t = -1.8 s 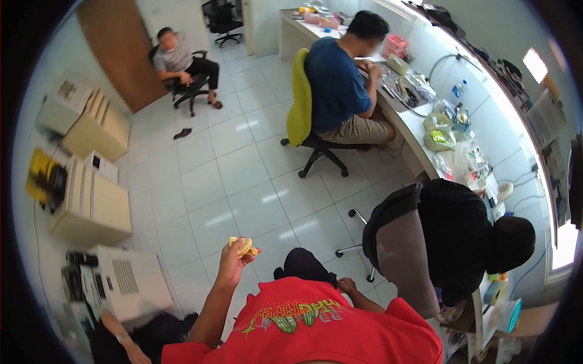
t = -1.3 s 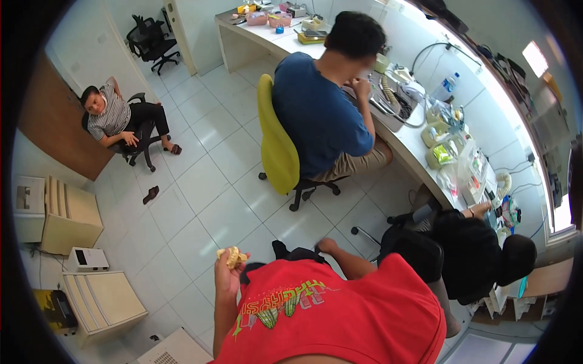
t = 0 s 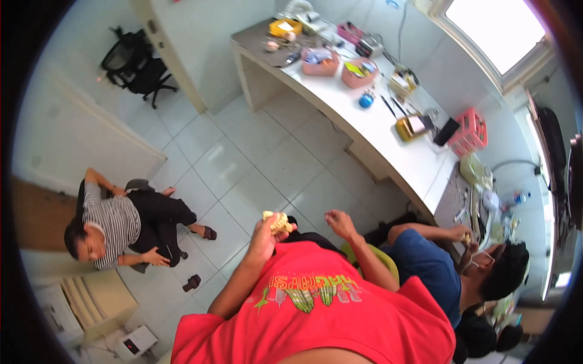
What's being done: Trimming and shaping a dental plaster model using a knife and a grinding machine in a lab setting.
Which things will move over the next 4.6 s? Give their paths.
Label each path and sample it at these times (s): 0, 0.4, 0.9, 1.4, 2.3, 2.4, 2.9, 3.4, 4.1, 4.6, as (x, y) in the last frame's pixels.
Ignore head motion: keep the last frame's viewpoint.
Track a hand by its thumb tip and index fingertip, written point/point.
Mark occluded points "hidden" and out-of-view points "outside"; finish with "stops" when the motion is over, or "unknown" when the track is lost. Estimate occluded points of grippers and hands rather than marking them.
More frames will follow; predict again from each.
yellow plaster dental model set: (278, 222) (293, 155) (347, 2) (427, 18) (395, 87) (391, 90) (354, 81) (290, 79) (284, 65) (290, 61)
plaster knife with a wooden handle: hidden hidden hidden hidden hidden hidden hidden (425, 126) (330, 80) (334, 79)
left hand: (273, 213)/(282, 215) (294, 146)/(299, 152) (349, 15)/(354, 10) (428, 45)/(424, 43) (395, 80)/(396, 88) (391, 84)/(393, 92) (354, 74)/(359, 81) (290, 72)/(296, 78) (280, 59)/(288, 66) (289, 54)/(296, 64)
right hand: (327, 217)/(327, 215) (349, 184)/(349, 184) (431, 187)/(430, 184) (466, 228)/(468, 229) (472, 228)/(473, 229) (476, 225)/(476, 226) (479, 201)/(477, 206) (434, 112)/(432, 110) (321, 79)/(324, 83) (326, 77)/(328, 80)

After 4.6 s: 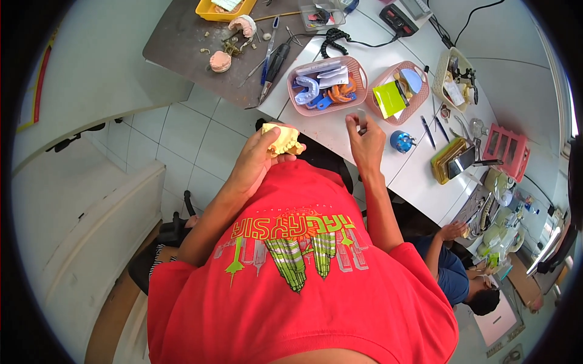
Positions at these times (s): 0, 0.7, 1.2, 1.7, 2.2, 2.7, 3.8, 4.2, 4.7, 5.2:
yellow plaster dental model set: (283, 140) (283, 116) (295, 121) (304, 121) (302, 121) (302, 111) (258, 115) (247, 103) (289, 87) (334, 72)
plaster knife with a wooden handle: (362, 122) (354, 98) (369, 131) (348, 137) (354, 139) (366, 136) (403, 93) (360, 86) (360, 109) (344, 122)
blue tray with orange dental impression: (341, 93) (340, 86) (351, 112) (334, 110) (339, 106) (349, 102) (369, 84) (337, 97) stops
left hand: (275, 126)/(294, 131) (261, 96)/(296, 104) (284, 94)/(314, 113) (297, 95)/(327, 111) (289, 87)/(330, 103) (278, 82)/(321, 94) (239, 90)/(272, 101) (232, 79)/(264, 90) (287, 74)/(295, 80) (337, 80)/(334, 62)
right hand: (348, 118)/(352, 119) (342, 96)/(352, 90) (354, 129)/(362, 120) (336, 137)/(338, 123) (335, 133)/(336, 127) (350, 127)/(349, 127) (398, 96)/(398, 89) (367, 91)/(362, 82) (348, 104)/(357, 111) (335, 115)/(336, 122)

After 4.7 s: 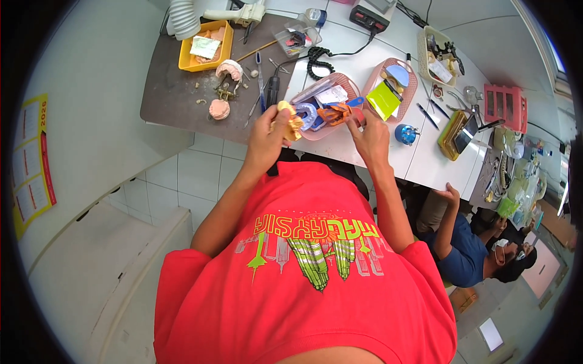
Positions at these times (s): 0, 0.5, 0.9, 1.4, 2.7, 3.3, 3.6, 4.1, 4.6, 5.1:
yellow plaster dental model set: (290, 120) (325, 92) (319, 97) (331, 135) (424, 151) (424, 151) (424, 151) (424, 151) hidden hidden
plaster knife with a wooden handle: (359, 118) (348, 133) (330, 123) (345, 148) (427, 173) (313, 262) (316, 273) (394, 309) (409, 304) (417, 302)
pink basket of dental impressions: (324, 106) (324, 106) (324, 105) (335, 136) (421, 151) (420, 144) (420, 144) (420, 144) hidden hidden
left hand: (285, 110)/(293, 111) (330, 100)/(323, 83) (308, 110)/(314, 96) (318, 140)/(327, 120) (351, 168)/(351, 162) (374, 250)/(372, 246) (367, 285)/(365, 280) (399, 309)/(396, 307) (438, 301)/(435, 299) (427, 256)/(425, 255)
right hand: (347, 118)/(357, 120) (338, 130)/(340, 136) (322, 123)/(324, 129) (342, 154)/(339, 159) (421, 167)/(414, 171) (315, 256)/(311, 255) (321, 271)/(317, 269) (396, 309)/(394, 306) (346, 284)/(341, 286) (417, 300)/(414, 301)

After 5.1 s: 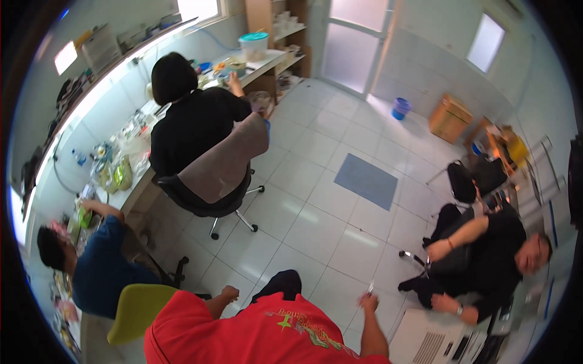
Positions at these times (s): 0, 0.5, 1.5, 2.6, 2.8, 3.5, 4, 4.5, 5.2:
plaster knife with a wooden handle: (370, 291) (380, 196) (374, 92) (377, 39) (380, 39) (382, 43) (371, 44) (357, 57) (358, 60)
aluminium door with frosted glass: (357, 32) (357, 32) (357, 32) (365, 22) (360, 15) (365, 7) (341, 30) (333, 34) (335, 18)
left hand: (237, 292)/(238, 295) (298, 202)/(297, 205) (329, 141)/(326, 146) (362, 87)/(361, 89) (359, 69)/(358, 70) (360, 60)/(358, 64) (361, 65)/(365, 68) (368, 66)/(374, 69) (337, 50)/(340, 53)
right hand: (365, 292)/(363, 299) (378, 229)/(376, 232) (373, 94)/(371, 93) (380, 39)/(377, 34) (378, 38)/(379, 36) (381, 44)/(380, 42) (371, 44)/(369, 45) (358, 58)/(357, 59) (359, 60)/(359, 61)

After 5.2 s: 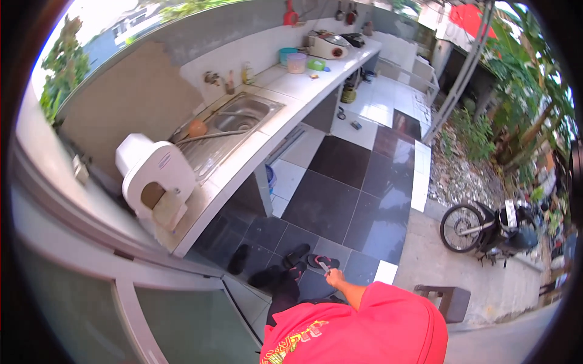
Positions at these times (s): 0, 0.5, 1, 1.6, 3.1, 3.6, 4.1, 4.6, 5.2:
plaster knife with a wooden handle: (326, 268) (318, 210) (320, 192) (349, 198) (318, 81) (316, 75) (320, 54) stops
metal impression tray with yellow plaster cast: (312, 76) (312, 76) (312, 76) (312, 76) (314, 79) (309, 70) (309, 60) stops
left hand: (233, 314)/(243, 323) (247, 332)/(256, 339) (304, 339)/(312, 346) (308, 339)/(311, 347) (306, 93)/(308, 94) (305, 70)/(301, 75) (304, 55)/(304, 55) stops
right hand: (327, 275)/(325, 274) (321, 215)/(320, 216) (323, 196)/(323, 198) (351, 201)/(351, 203) (320, 83)/(317, 78) (313, 75)/(316, 79) (321, 54)/(318, 54) stops

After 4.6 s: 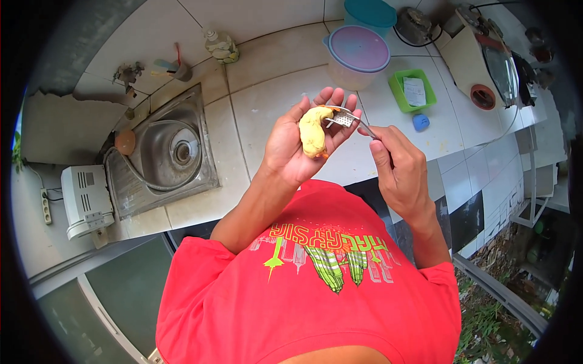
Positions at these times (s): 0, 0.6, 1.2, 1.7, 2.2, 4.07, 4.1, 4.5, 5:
plaster knife with a wooden handle: (373, 136) (351, 150) (371, 165) (350, 142) (336, 141) (399, 193) (378, 168) (337, 128) (353, 139)
metal impression tray with yellow plaster cast: (315, 130) (303, 126) (297, 123) (298, 118) (298, 112) (295, 111) (296, 111) (295, 109) (299, 103)
left hand: (303, 95)/(328, 89) (305, 93)/(310, 91) (310, 90)/(317, 75) (314, 87)/(319, 72) (305, 82)/(314, 74) (306, 90)/(308, 84) (305, 89)/(308, 83) (301, 89)/(308, 84) (286, 86)/(303, 75)
right hand: (372, 143)/(369, 131) (357, 156)/(355, 147) (356, 174)/(362, 162) (354, 156)/(363, 155) (360, 162)/(363, 157) (354, 150)/(358, 145) (347, 145)/(353, 141) (339, 143)/(344, 139) (357, 147)/(350, 131)

